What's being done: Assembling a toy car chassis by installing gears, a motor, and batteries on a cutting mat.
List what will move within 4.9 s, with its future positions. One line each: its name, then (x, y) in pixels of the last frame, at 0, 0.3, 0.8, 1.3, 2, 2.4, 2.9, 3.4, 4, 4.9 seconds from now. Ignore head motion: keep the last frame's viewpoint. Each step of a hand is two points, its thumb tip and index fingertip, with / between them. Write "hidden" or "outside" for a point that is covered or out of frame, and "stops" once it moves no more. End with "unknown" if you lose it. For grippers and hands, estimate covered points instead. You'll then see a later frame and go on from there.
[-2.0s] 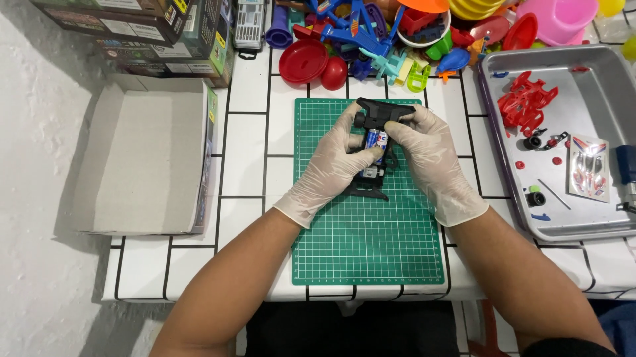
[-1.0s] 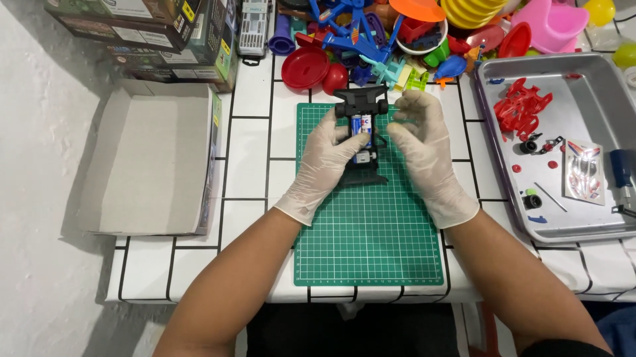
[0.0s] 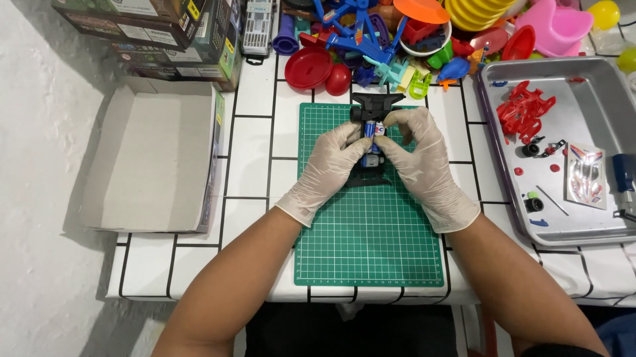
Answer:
black toy car chassis: (373, 140) (370, 137) (369, 132) (376, 134) (377, 133) (383, 132) (398, 146) (396, 145) (393, 145) (376, 147)
blue and white AA battery: (380, 131) (380, 131) (400, 134) (398, 144) (409, 136) (547, 154) hidden hidden hidden (629, 214)
blue and white AA battery: (369, 132) (367, 129) (362, 126) (371, 128) (386, 123) (560, 113) (615, 188) (591, 187) (595, 188) (603, 188)
black toy wheel: (531, 150) (531, 150) (531, 150) (531, 150) (531, 150) (531, 150) (531, 150) (531, 150) (531, 150) (414, 159)
left hand: (379, 139)/(380, 119) (378, 135)/(377, 114) (371, 130)/(364, 105) (373, 137)/(371, 111) (372, 132)/(372, 110) (366, 131)/(371, 108) (374, 139)/(381, 121) (372, 139)/(378, 125) (370, 138)/(373, 123) (361, 139)/(354, 135)
right hand: (374, 137)/(385, 123) (371, 139)/(382, 134) (401, 135)/(384, 122) (365, 145)/(378, 137) (381, 135)/(389, 133) (548, 131)/(545, 124) (617, 203)/(609, 188) (602, 203)/(597, 182) (555, 162)/(548, 149) (411, 167)/(406, 149)

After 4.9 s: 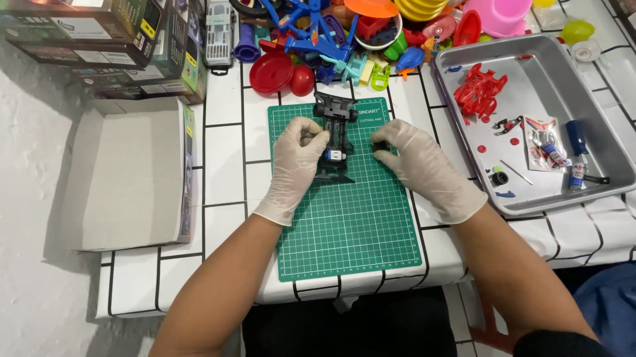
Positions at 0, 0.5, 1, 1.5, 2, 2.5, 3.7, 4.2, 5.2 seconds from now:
black toy wheel: (380, 147) (374, 146) (374, 146) (374, 146) (374, 146) hidden (351, 112) (372, 119) (371, 120)
black toy wheel: (499, 178) (499, 178) (499, 178) (499, 178) (499, 178) (478, 162) (363, 146) stops
thin metal axle: (516, 172) (516, 172) (516, 172) (519, 162) hidden hidden hidden (375, 131) (379, 126)
left hand: (327, 134)/(320, 130) (321, 142)/(318, 139) (323, 142)/(317, 145) (324, 138)/(318, 136) (354, 148)/(354, 135) (376, 152)/(375, 143) (350, 105)/(354, 107) (370, 113)/(374, 114) (370, 124)/(372, 104)
right hand: (377, 155)/(370, 138) (390, 147)/(387, 135) (515, 166)/(525, 172) (531, 174)/(526, 180) (531, 174)/(514, 173) (480, 177)/(468, 162) (364, 143)/(357, 135) (381, 137)/(381, 136) (383, 132)/(378, 130)

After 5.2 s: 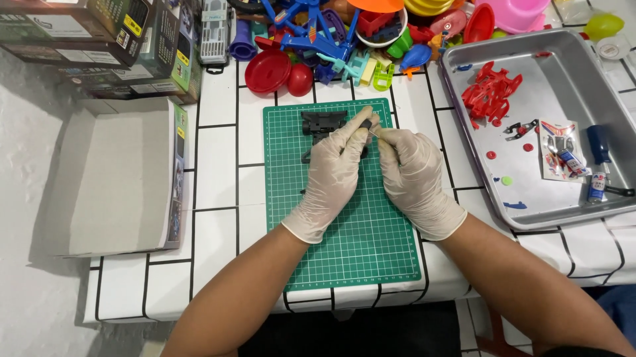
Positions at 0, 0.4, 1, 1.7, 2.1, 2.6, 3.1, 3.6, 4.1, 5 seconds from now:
black toy car chassis: (320, 144) (320, 144) (320, 144) (320, 144) (320, 144) (320, 144) (320, 144) (320, 144) (314, 160) (322, 174)
black toy wheel: (367, 126) (368, 128) (374, 130) (350, 119) (341, 117) (317, 104) (318, 113) (318, 113) (296, 109) (284, 122)
thin metal axle: (375, 133) (374, 134) (379, 135) (377, 119) (370, 111) (341, 103) (339, 117) (337, 119) (312, 112) (311, 119)
small green gear: (507, 180) (507, 180) (507, 180) (507, 180) (507, 180) (506, 182) (518, 175) (346, 231) (357, 191) (348, 148)
left hand: (365, 130)/(369, 108) (368, 133)/(371, 111) (374, 137)/(377, 113) (356, 128)/(351, 106) (348, 125)/(348, 104) (320, 110)/(326, 96) (324, 118)/(324, 108) (324, 119)/(324, 111) (301, 114)/(296, 109) (293, 125)/(290, 109)
right hand: (381, 138)/(375, 136) (382, 140)/(377, 138) (387, 141)/(381, 141) (384, 138)/(396, 111) (528, 167)/(520, 163) (513, 188)/(516, 191) (517, 178)/(527, 186) (347, 237)/(349, 237) (355, 195)/(359, 197) (355, 147)/(350, 148)

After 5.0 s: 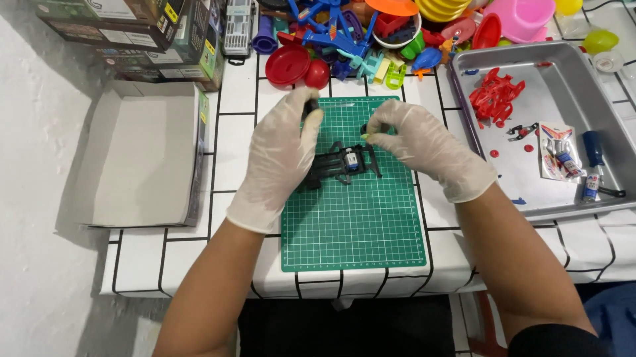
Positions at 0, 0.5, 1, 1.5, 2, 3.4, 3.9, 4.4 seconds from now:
black toy car chassis: (333, 165) (333, 165) (333, 165) (333, 165) (333, 165) (333, 165) (351, 163) (345, 156)
black toy wheel: (311, 107) (335, 112) (328, 112) (331, 113) (330, 114) (356, 123) (416, 89) (409, 103)
thin metal axle: (336, 105) (357, 108) (351, 106) (353, 109) (352, 109) hidden hidden hidden
left hand: (319, 110)/(318, 94) (343, 117)/(341, 99) (337, 115)/(335, 99) (338, 117)/(336, 102) (338, 116)/(335, 101) (360, 129)/(360, 111) (347, 184)/(364, 138) (348, 178)/(350, 128)
right hand: (372, 135)/(368, 136) (361, 142)/(356, 140) (366, 145)/(366, 144) (364, 147)/(367, 144) (362, 148)/(363, 147) (364, 117)/(358, 103) (429, 80)/(415, 77) (396, 113)/(398, 79)

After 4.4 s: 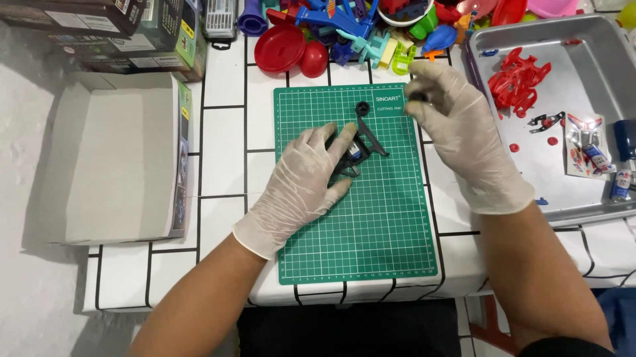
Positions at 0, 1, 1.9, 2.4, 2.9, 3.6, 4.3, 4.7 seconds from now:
black toy car chassis: (346, 157) (343, 156) (339, 155) (341, 156) (342, 154) (343, 151) (339, 130) (324, 136)
black toy wheel: (421, 96) (405, 180) (387, 177) (380, 172) (379, 168) (379, 164) (388, 118) (361, 111)
thin metal axle: hidden (380, 167) (370, 162) (364, 155) (363, 151) (362, 146) (355, 108) (334, 109)
small green gear: hidden hidden hidden hidden hidden (349, 128) (335, 100) (315, 110)
left hand: (349, 180)/(351, 125) (348, 175)/(349, 130) (345, 174)/(347, 127) (345, 172)/(350, 127) (347, 170)/(351, 126) (348, 167)/(348, 125) (316, 127)/(314, 93) (313, 115)/(314, 100)
right hand: (405, 108)/(409, 67) (386, 188)/(391, 181) (373, 183)/(380, 171) (366, 178)/(375, 165) (366, 174)/(374, 159) (369, 168)/(375, 154) (369, 127)/(382, 104) (356, 118)/(360, 95)

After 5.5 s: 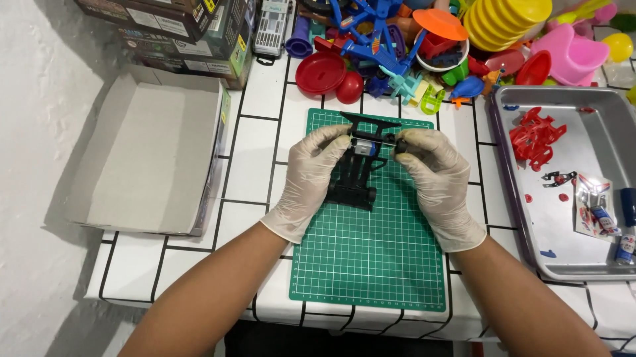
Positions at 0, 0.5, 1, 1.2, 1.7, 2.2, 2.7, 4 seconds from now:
black toy car chassis: (359, 163) (365, 169) (370, 162) (371, 163) (367, 185) (374, 138) (377, 111) (371, 136)
black toy wheel: (400, 146) (396, 151) (403, 146) (405, 152) (406, 174) (408, 156) (377, 151) (350, 169)
thin metal axle: (374, 141) (373, 146) (381, 141) (383, 142) (391, 166) (409, 134) (394, 138) (373, 167)
small green gear: (353, 140) (358, 146) (365, 141) (367, 139) (379, 160) (406, 122) (407, 128) (384, 165)
left hand: (355, 136)/(355, 126) (359, 144)/(358, 134) (371, 150)/(369, 137) (375, 149)/(371, 135) (383, 168)/(383, 151) (280, 107)/(344, 106) (365, 114)/(384, 107) (362, 119)/(390, 119)
right hand: (397, 154)/(405, 136) (392, 158)/(399, 139) (396, 153)/(405, 136) (409, 144)/(405, 134) (402, 155)/(400, 153) (420, 138)/(418, 135) (400, 154)/(395, 139) (390, 164)/(386, 170)

